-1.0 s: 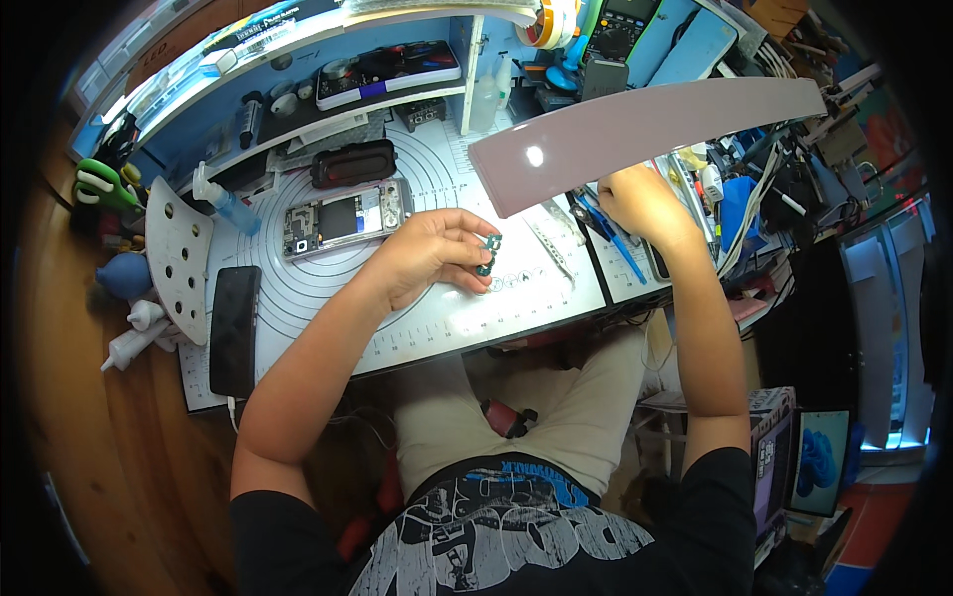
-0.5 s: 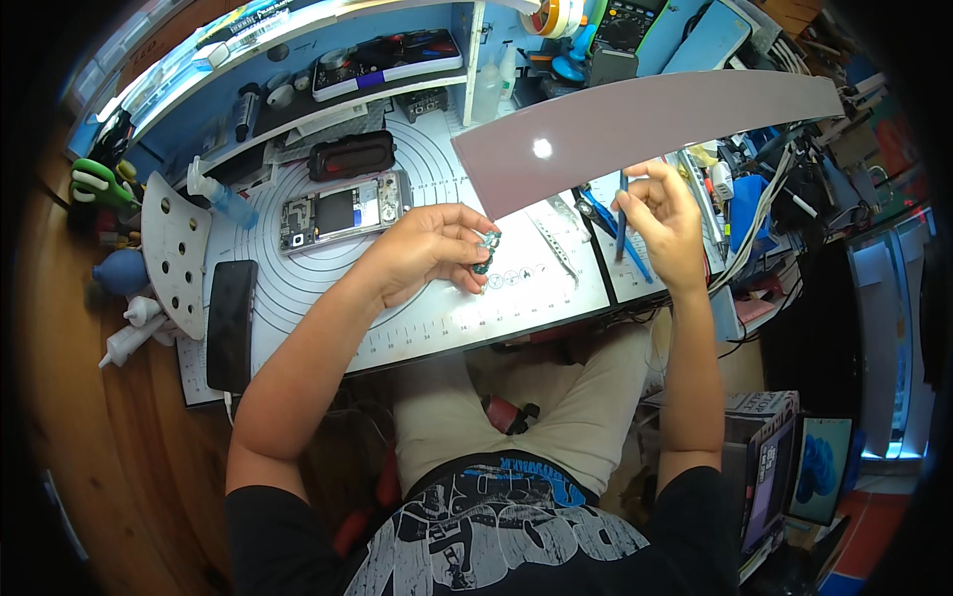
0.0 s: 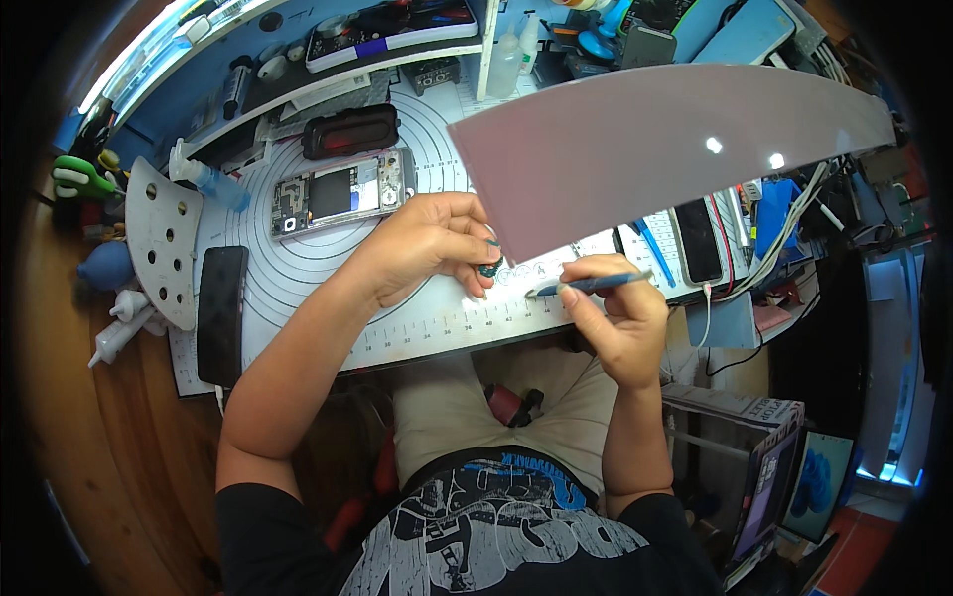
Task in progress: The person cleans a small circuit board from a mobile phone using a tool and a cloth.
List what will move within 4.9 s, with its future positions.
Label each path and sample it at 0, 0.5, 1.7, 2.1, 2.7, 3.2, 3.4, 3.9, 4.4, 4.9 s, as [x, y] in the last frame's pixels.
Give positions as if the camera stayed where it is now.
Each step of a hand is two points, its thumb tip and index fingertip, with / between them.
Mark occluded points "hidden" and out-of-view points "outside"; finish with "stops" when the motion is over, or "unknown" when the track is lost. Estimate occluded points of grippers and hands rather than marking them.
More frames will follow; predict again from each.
blue-handled scraper tool: [590, 283] [626, 303] [590, 294] [589, 302] [585, 304] [584, 305] [581, 305] [578, 310] [605, 296] [586, 310]
right hand: [566, 291]/[571, 266] [568, 280]/[584, 266] [564, 292]/[566, 273] [571, 295]/[571, 276] [567, 291]/[565, 274] [562, 294]/[559, 279] [561, 293]/[558, 277] [560, 292]/[558, 278] [586, 284]/[590, 260] [560, 296]/[565, 280]

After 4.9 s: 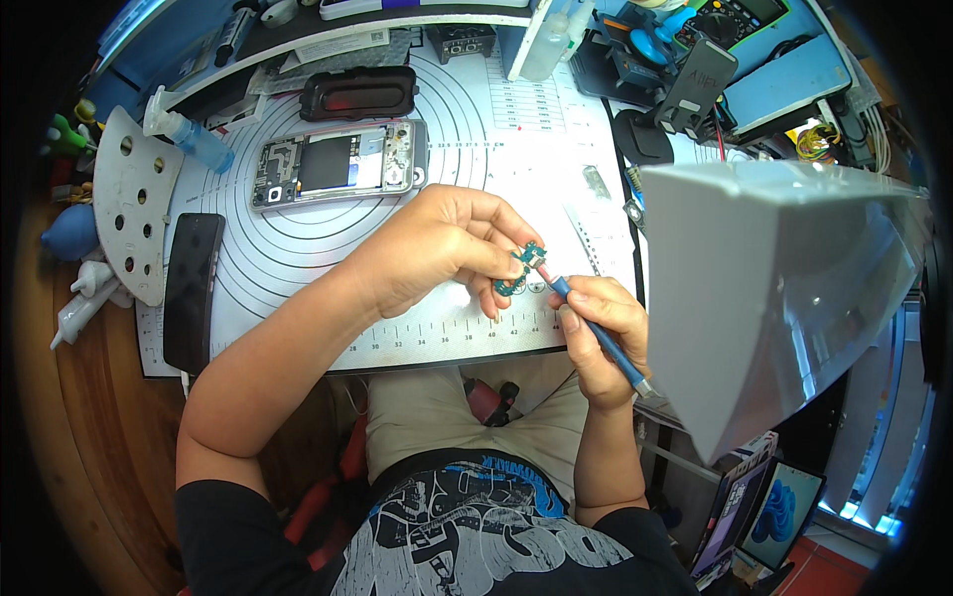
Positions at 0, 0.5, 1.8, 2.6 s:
small teal circuit board: [521, 267] [521, 264] [516, 289] hidden
blue-handled scraper tool: [599, 332] [597, 330] [595, 326] [622, 354]
left hand: [516, 267]/[534, 249] [510, 262]/[530, 249] [510, 300]/[524, 278] [525, 301]/[541, 298]
right hand: [572, 311]/[582, 297] [572, 307]/[578, 291] [555, 291]/[568, 275] [587, 311]/[603, 284]

